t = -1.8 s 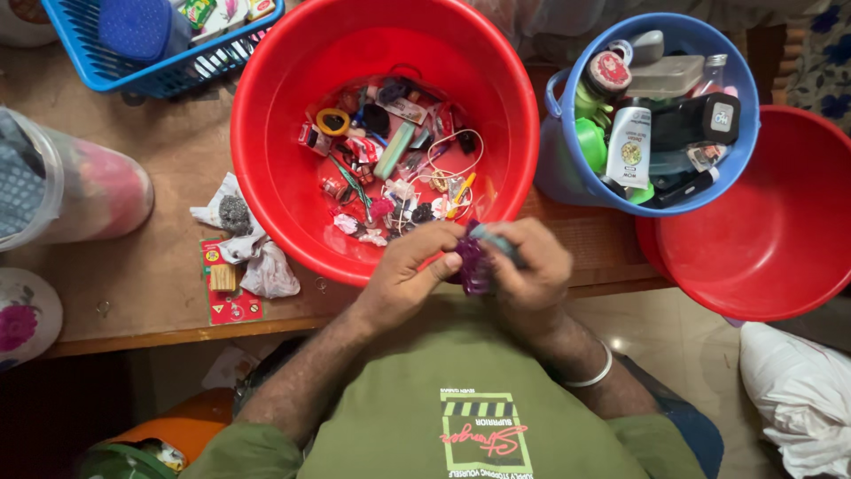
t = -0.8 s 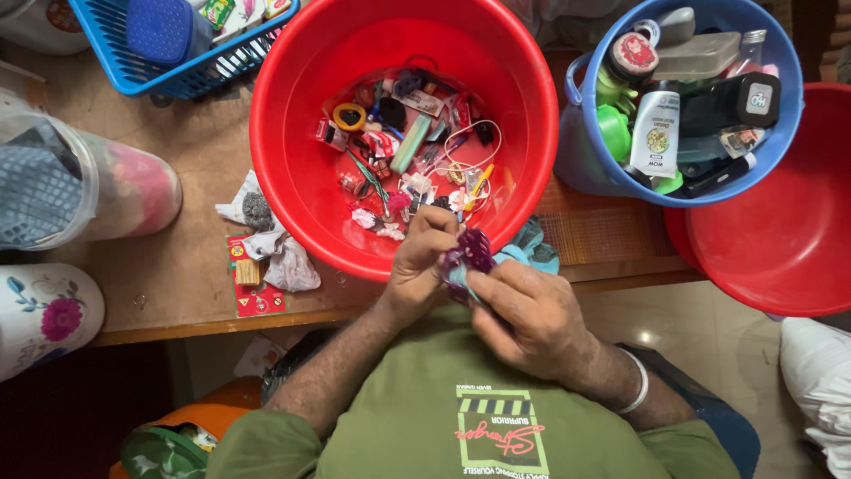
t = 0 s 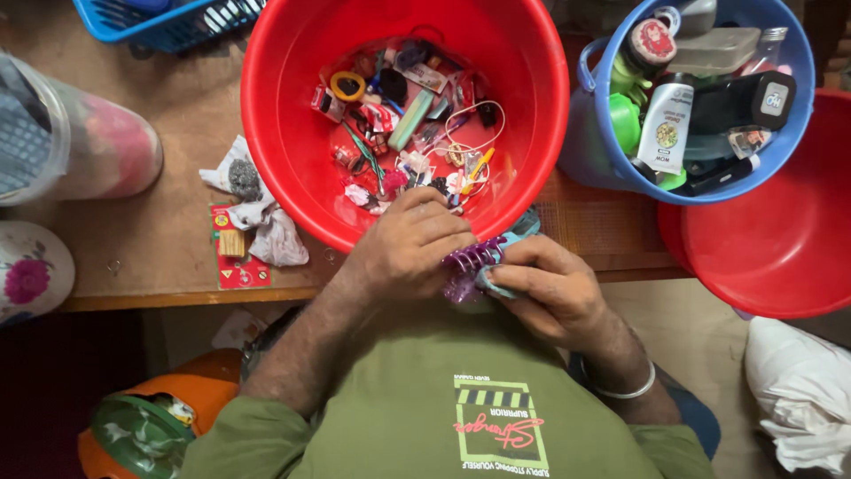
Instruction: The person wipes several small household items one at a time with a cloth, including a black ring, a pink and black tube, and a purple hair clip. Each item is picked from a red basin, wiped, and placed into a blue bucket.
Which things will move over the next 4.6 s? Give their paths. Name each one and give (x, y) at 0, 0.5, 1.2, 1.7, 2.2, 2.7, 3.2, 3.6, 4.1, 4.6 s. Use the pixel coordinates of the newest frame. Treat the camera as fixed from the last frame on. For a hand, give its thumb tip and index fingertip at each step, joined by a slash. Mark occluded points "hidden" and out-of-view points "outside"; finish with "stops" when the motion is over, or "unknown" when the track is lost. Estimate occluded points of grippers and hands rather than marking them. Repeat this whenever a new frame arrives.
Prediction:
purple hair clip: (471, 265) (469, 252) (469, 257) (467, 255) (462, 257) (467, 256) (467, 247) (461, 248) (464, 251) (475, 259)
light blue cloth: (505, 255) (494, 262) (480, 251) (476, 248) (476, 241) (490, 247) (473, 252) (468, 255) (471, 254) (483, 250)
left hand: (457, 258)/(475, 237) (459, 257)/(465, 239) (447, 261)/(446, 249) (443, 266)/(439, 254) (442, 267)/(436, 256) (448, 262)/(438, 251) (446, 259)/(442, 245) (439, 256)/(436, 248) (440, 253)/(438, 250) (450, 265)/(445, 254)
right hand: (497, 292)/(494, 273) (491, 298)/(483, 272) (494, 271)/(484, 258) (477, 290)/(468, 285) (476, 284)/(472, 280) (519, 261)/(507, 241) (480, 279)/(468, 262) (453, 294)/(458, 261) (446, 297)/(459, 262) (464, 313)/(476, 292)

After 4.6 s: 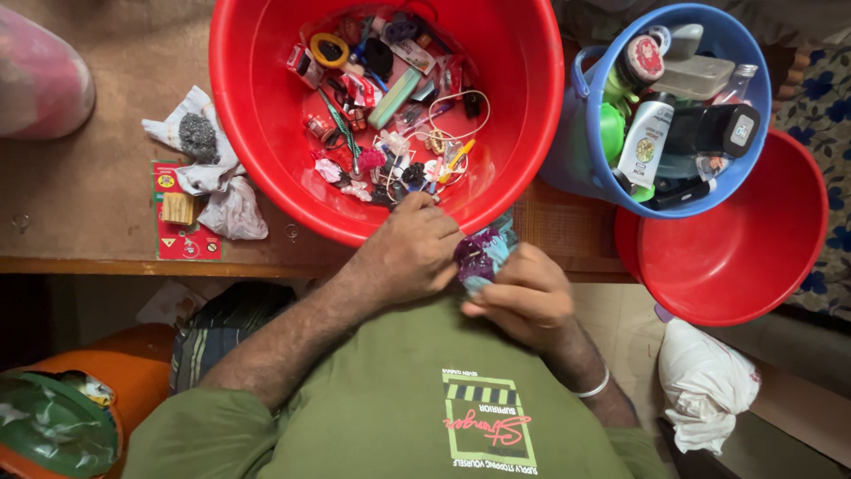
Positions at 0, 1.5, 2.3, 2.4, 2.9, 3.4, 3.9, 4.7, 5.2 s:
purple hair clip: (477, 257) (463, 244) (467, 232) (477, 241) (695, 188) (788, 82) hidden hidden hidden
light blue cloth: (493, 250) (491, 247) (520, 251) (540, 238) (566, 239) (567, 224) (552, 220) (522, 241) (508, 256)
left hand: (451, 260)/(448, 249) (455, 261)/(450, 256) (469, 262)/(483, 245) (481, 270)/(491, 252) (469, 254)/(467, 234) (466, 237)/(459, 220) (473, 235)/(465, 220) (499, 242)/(489, 240) (472, 225)/(461, 236)
right hand: (468, 312)/(484, 292) (497, 274)/(483, 265) (502, 270)/(512, 239) (489, 268)/(489, 232) (679, 194)/(698, 177) (777, 93)/(803, 83) (716, 90)/(732, 62) (538, 240)/(535, 221) (487, 274)/(481, 248)

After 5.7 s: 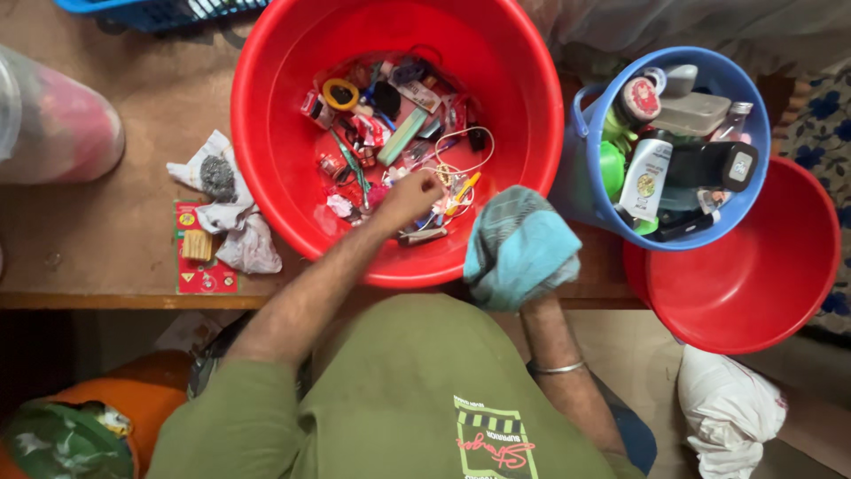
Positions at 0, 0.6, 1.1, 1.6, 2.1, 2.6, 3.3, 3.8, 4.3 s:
light blue cloth: (520, 249) (525, 230) (529, 227) (511, 245) (505, 261) (510, 256) (525, 263) (525, 267) (513, 267)
small black clip: (429, 126) (447, 139) (465, 151) (483, 217) (482, 232) hidden hidden hidden hidden
left hand: (440, 191)/(437, 191) (435, 140)/(437, 141) (445, 148)/(446, 151) (468, 234)/(472, 240) (474, 250)/(471, 257) (482, 266)/(476, 271) (491, 266)/(483, 273) (487, 261)/(481, 273) (478, 243)/(476, 257)
right hand: (501, 227)/(500, 207) (508, 212)/(506, 195) (510, 201)/(507, 183) (499, 233)/(492, 207) (477, 260)/(480, 228) (516, 231)/(495, 233) (517, 241)/(510, 236) (510, 249)/(512, 250) (492, 255)/(492, 249)

